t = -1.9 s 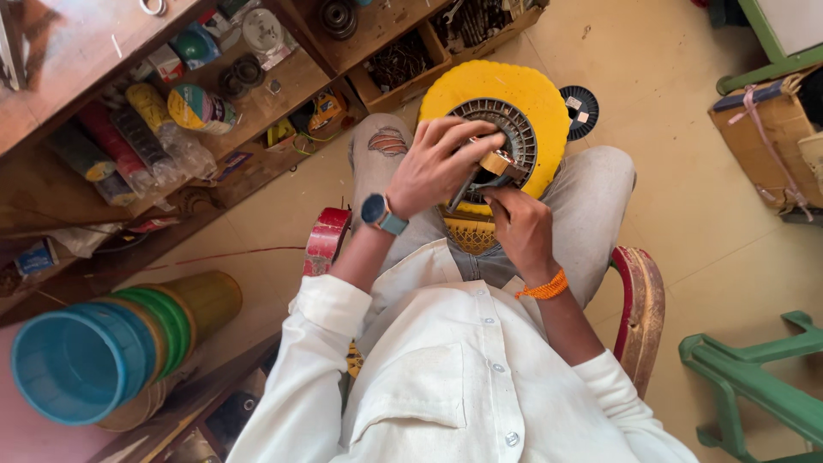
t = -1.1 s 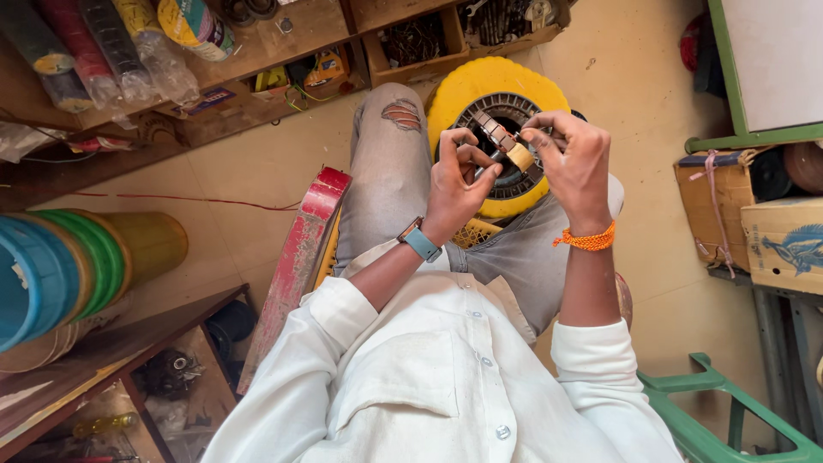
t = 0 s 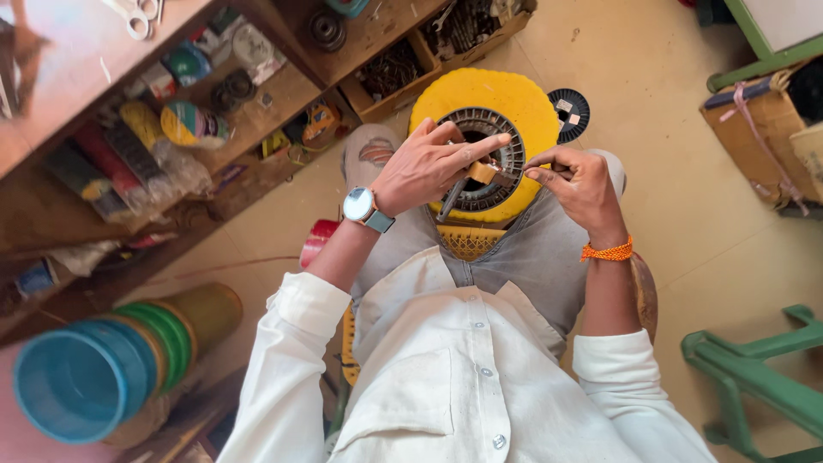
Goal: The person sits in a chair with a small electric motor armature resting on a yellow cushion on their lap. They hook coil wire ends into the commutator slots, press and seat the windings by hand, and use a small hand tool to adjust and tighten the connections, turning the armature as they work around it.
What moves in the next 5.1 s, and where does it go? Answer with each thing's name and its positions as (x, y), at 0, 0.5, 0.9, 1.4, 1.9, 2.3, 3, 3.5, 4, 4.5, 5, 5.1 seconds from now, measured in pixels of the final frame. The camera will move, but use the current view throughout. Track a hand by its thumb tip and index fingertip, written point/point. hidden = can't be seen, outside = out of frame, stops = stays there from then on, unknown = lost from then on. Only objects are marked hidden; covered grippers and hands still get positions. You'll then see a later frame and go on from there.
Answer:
motor armature with copper windings and shaft: (481, 170) (474, 169) (472, 174) (470, 167) (468, 160) (480, 155) (482, 166) (474, 169) (470, 165) (477, 154) (489, 132) (495, 127)
small thin hand tool: (545, 167) (495, 208) (505, 211) (517, 215) (494, 151) (520, 140) (530, 178) (494, 204) (491, 229) (567, 178) (763, 114) (763, 143)
left hand: (467, 171)/(505, 132) (456, 171)/(490, 123) (458, 181)/(475, 139) (483, 209)/(468, 180) (467, 184)/(434, 158) (474, 168)/(444, 145) (468, 175)/(502, 107) (461, 178)/(502, 112) (456, 221)/(480, 205) (467, 198)/(485, 183) (479, 176)/(501, 162) (486, 170)/(507, 157)
right hand: (530, 171)/(532, 166) (486, 205)/(486, 198) (468, 223)/(465, 221) (502, 212)/(501, 205) (486, 154)/(485, 150) (505, 139)/(506, 134) (521, 182)/(520, 176) (479, 203)/(480, 195) (475, 224)/(476, 214) (559, 187)/(551, 173) (725, 108)/(720, 113) (727, 144)/(717, 147)

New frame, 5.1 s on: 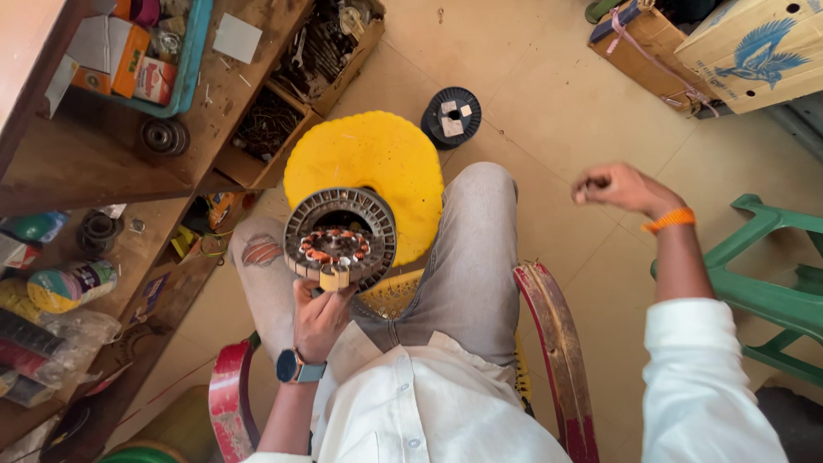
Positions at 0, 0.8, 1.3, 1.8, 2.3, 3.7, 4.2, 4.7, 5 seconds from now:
motor armature with copper windings and shaft: (334, 253) (310, 254) (340, 267) (331, 291) (352, 293) (347, 303) (346, 305) (349, 304) (350, 317)
small thin hand tool: (593, 185) (665, 221) (508, 275) (361, 325) (394, 338) (458, 234) (455, 312) (360, 365) (366, 349)
left hand: (344, 297)/(355, 284) (335, 278)/(337, 275) (355, 306)/(363, 300) (354, 363)/(363, 358) (361, 341)/(374, 332) (360, 318)/(350, 320) (344, 311)/(331, 265) (343, 311)/(353, 288) (341, 322)/(342, 303)
right hand: (561, 196)/(556, 194) (649, 237)/(641, 230) (449, 335)/(437, 307) (349, 329)/(352, 319) (382, 334)/(382, 327) (437, 228)/(442, 229) (438, 317)/(437, 310) (358, 368)/(356, 361) (373, 359)/(365, 357)

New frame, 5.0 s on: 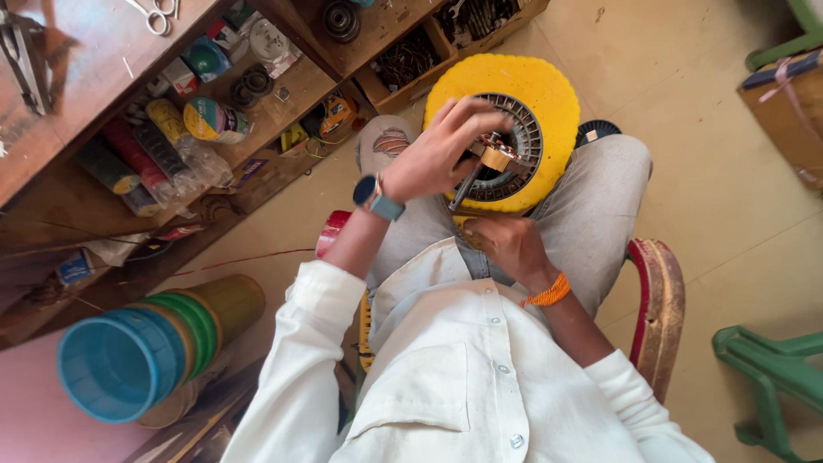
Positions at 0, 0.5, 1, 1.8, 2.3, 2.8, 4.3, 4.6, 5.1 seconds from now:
motor armature with copper windings and shaft: (494, 154) (493, 141) (504, 138) (493, 152) (490, 151) (497, 144) (483, 155) (470, 135) (464, 141)
small thin hand tool: (472, 217) (537, 157) (583, 107) (535, 185) (477, 211) (534, 138) (484, 195) (489, 183) (499, 161)
left hand: (475, 165)/(503, 127) (485, 174)/(451, 145) (498, 149)/(474, 132) (470, 166)/(508, 89) (476, 178)/(488, 162) (484, 174)/(454, 148) (466, 165)/(508, 119) (474, 156)/(518, 113) (444, 194)/(477, 165)
right hand: (473, 231)/(469, 224) (520, 150)/(519, 146) (560, 98)/(561, 95) (516, 187)/(516, 182) (487, 214)/(480, 207) (513, 133)/(514, 127) (478, 197)/(480, 190) (452, 173)/(451, 163) (463, 199)/(459, 194)

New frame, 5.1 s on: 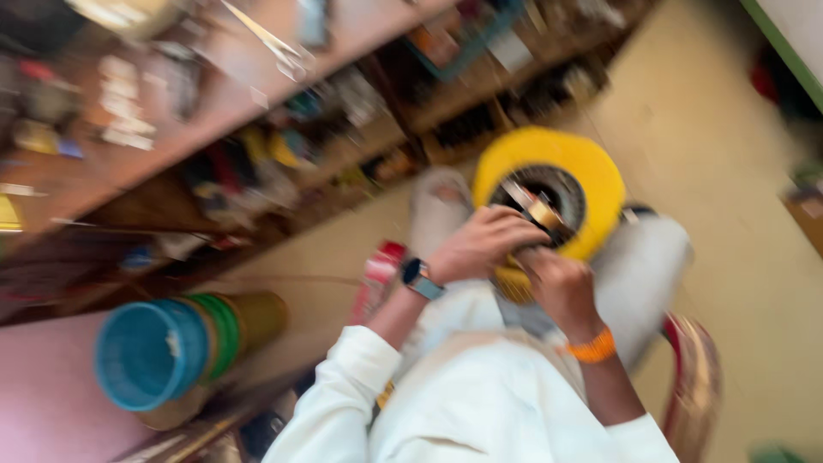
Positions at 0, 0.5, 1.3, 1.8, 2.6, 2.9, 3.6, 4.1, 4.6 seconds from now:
motor armature with copper windings and shaft: (536, 210) (541, 219) (542, 215) (534, 217) (539, 220) (543, 215) (554, 210) (559, 217) (540, 220)
small thin hand tool: (566, 232) (581, 212) (603, 215) (576, 256) (536, 287) (571, 246) (612, 206) (629, 228) (629, 259)
left hand: (508, 253)/(547, 232) (528, 235)/(504, 201) (526, 220)/(559, 196) (513, 221)/(565, 182) (524, 268)/(546, 250) (541, 244)/(515, 204) (547, 223)/(533, 204) (546, 221)/(572, 195) (518, 221)/(569, 183)
right hand: (524, 261)/(522, 256) (566, 207)/(569, 202) (583, 203)/(581, 200) (560, 254)/(557, 249) (532, 274)/(528, 265) (557, 238)/(562, 232) (591, 201)/(592, 200) (610, 218)/(608, 219) (612, 251)/(611, 249)

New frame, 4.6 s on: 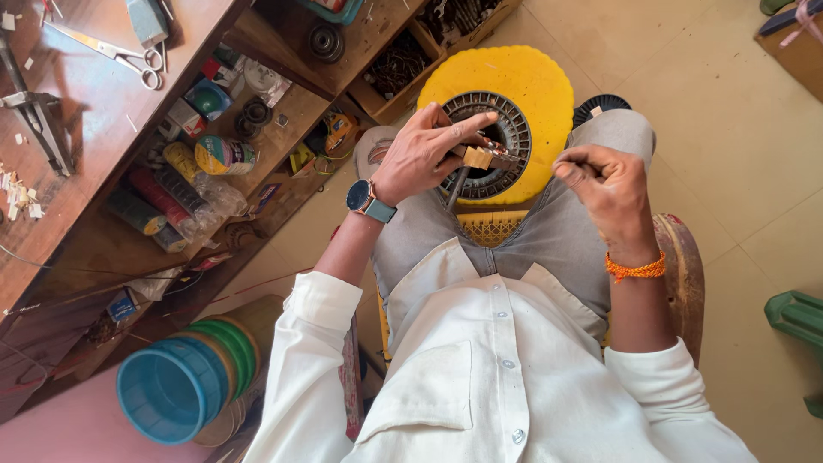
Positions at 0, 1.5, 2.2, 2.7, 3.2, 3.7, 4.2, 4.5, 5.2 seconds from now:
motor armature with copper windings and shaft: (478, 156) (483, 146) (492, 145) (478, 153) (478, 155) (472, 145) (487, 143) (487, 147) (480, 151)
small thin hand tool: (579, 167) (515, 123) (561, 133) (545, 168) (477, 202) (499, 168) (555, 114) (579, 131) (525, 179)
left hand: (460, 162)/(493, 108) (474, 171)/(440, 151) (491, 163)/(485, 138) (462, 166)/(487, 90) (464, 161)/(484, 124) (471, 177)/(432, 140) (483, 155)/(453, 115) (487, 158)/(505, 124) (466, 161)/(492, 103)
right hand: (559, 165)/(559, 162) (499, 124)/(499, 117) (541, 131)/(540, 126) (528, 169)/(524, 162) (478, 203)/(472, 197) (482, 166)/(482, 160) (529, 109)/(532, 103) (557, 128)/(556, 121) (503, 181)/(500, 174)

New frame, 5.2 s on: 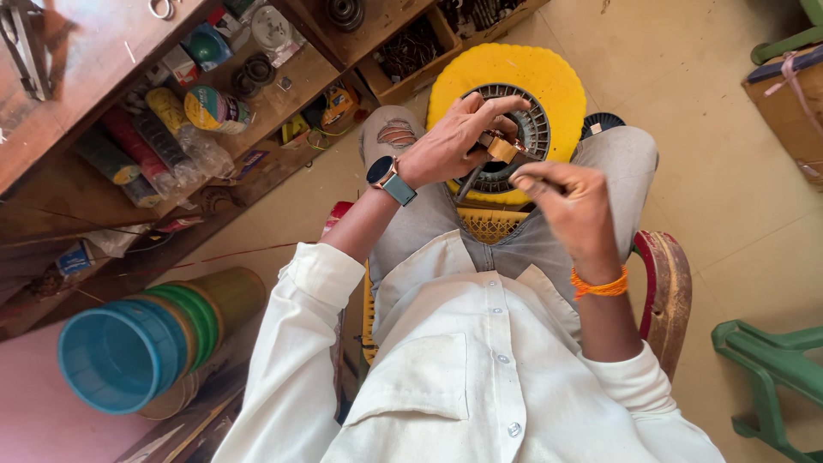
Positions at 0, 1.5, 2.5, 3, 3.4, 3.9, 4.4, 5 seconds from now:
small thin hand tool: (543, 181) (584, 144) (487, 198) (533, 157) (550, 127) (587, 147) (533, 171) (506, 210)
left hand: (482, 156)/(523, 101) (499, 156)/(499, 130) (481, 155)/(522, 129) (487, 164)/(454, 120) (496, 149)/(468, 128) (503, 163)/(536, 128) (494, 162)/(534, 91) (488, 196)/(518, 175)
right hand: (521, 181)/(518, 173) (564, 137)/(563, 132) (493, 200)/(482, 194) (516, 149)/(516, 141) (531, 122)/(530, 122) (573, 142)/(570, 144) (514, 171)/(517, 168) (501, 204)/(500, 197)

